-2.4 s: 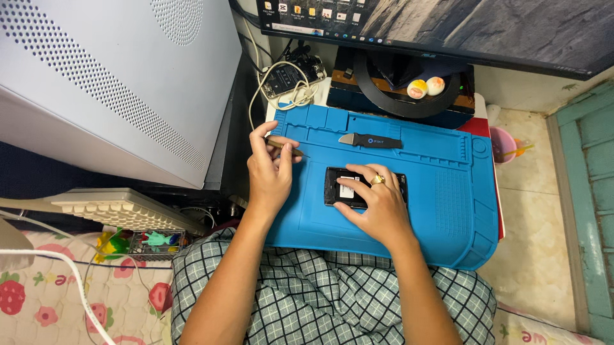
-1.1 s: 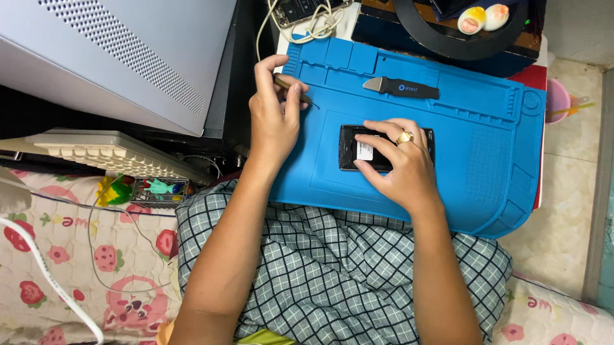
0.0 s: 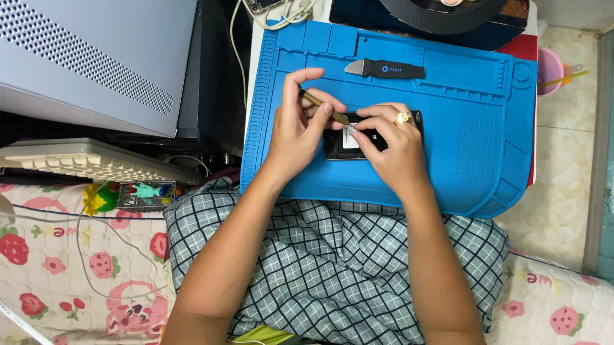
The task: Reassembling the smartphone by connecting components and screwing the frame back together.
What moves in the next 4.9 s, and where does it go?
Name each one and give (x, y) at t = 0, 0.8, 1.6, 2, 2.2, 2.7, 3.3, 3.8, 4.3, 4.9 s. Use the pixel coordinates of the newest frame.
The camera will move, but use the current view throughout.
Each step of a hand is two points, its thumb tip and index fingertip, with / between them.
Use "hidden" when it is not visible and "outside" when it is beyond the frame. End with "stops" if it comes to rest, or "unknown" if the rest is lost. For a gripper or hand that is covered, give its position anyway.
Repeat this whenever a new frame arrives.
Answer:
brass precision screwdriver: (324, 106) (326, 108) (276, 83) (304, 89) (318, 89) hidden hidden hidden (336, 90) (340, 91)
left hand: (328, 102)/(321, 73) (329, 103)/(323, 75) (284, 77)/(264, 50) (320, 91)/(300, 60) (334, 94)/(319, 59) (342, 100)/(339, 65) (351, 96)/(367, 59) (353, 96)/(364, 78) (347, 90)/(362, 75) (348, 92)/(365, 73)
right hand: (353, 129)/(358, 129) (355, 127)/(359, 132) (368, 157)/(379, 104) (366, 161)/(369, 111) (367, 160)/(368, 117) (367, 160)/(369, 117) (365, 162)/(370, 120) (344, 117)/(349, 112) stops

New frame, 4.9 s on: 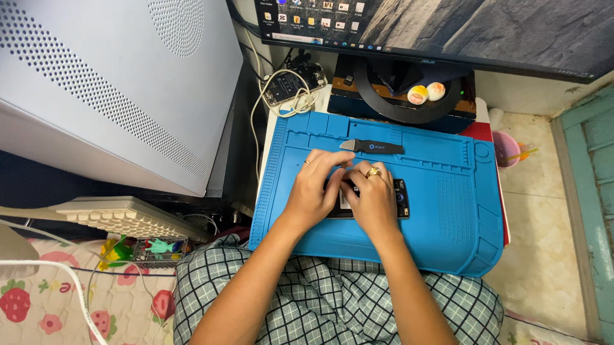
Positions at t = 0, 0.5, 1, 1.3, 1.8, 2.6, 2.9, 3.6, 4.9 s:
brass precision screwdriver: (337, 167) (338, 167) (340, 166) (341, 166) (342, 167) hidden hidden (339, 169) (323, 164)
left hand: (342, 168)/(354, 155) (344, 169)/(349, 155) (339, 168)/(351, 155) (340, 168)/(352, 155) (348, 174)/(352, 154) (344, 175)/(353, 161) (345, 179)/(352, 163) (361, 197)/(346, 152) (346, 190)/(332, 145)
right hand: (340, 183)/(347, 183) (343, 182)/(347, 182) (341, 183)/(347, 182) (341, 184)/(347, 182) (343, 181)/(349, 184) (347, 192)/(347, 191) (348, 198)/(347, 184) (362, 208)/(345, 204) (342, 195)/(332, 186)

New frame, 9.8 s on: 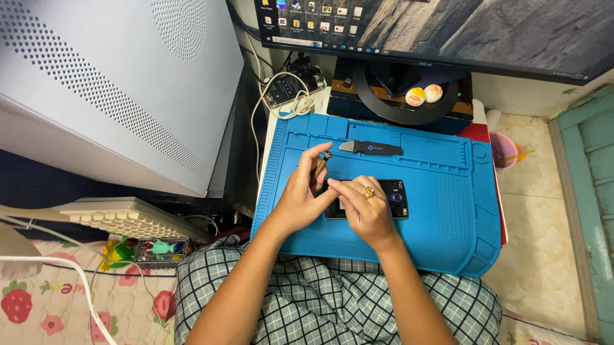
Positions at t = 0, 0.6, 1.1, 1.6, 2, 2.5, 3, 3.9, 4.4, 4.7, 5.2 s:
brass precision screwdriver: (320, 166) (325, 177) stops
right hand: (338, 193)/(328, 181) (340, 202)/(349, 190) (340, 206)/(346, 206) (339, 204)/(344, 209) (344, 200)/(345, 211) (348, 199)/(349, 212) (344, 197)/(347, 208) (344, 197)/(347, 203) stops

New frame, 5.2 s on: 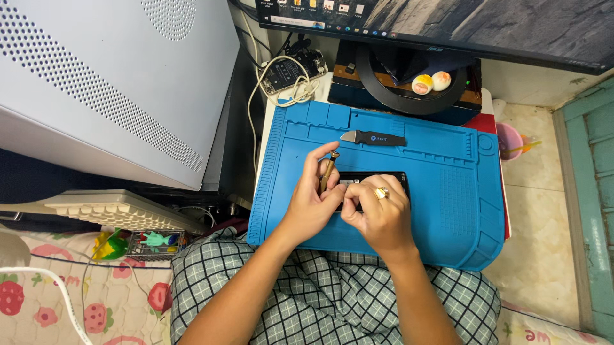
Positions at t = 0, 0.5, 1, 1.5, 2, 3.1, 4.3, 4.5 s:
right hand: (350, 189)/(349, 198) (348, 188)/(347, 195) (347, 187)/(348, 196) (348, 188)/(349, 197) (347, 188)/(349, 194) (347, 187)/(349, 187) (361, 194)/(363, 201) (362, 195)/(364, 203)

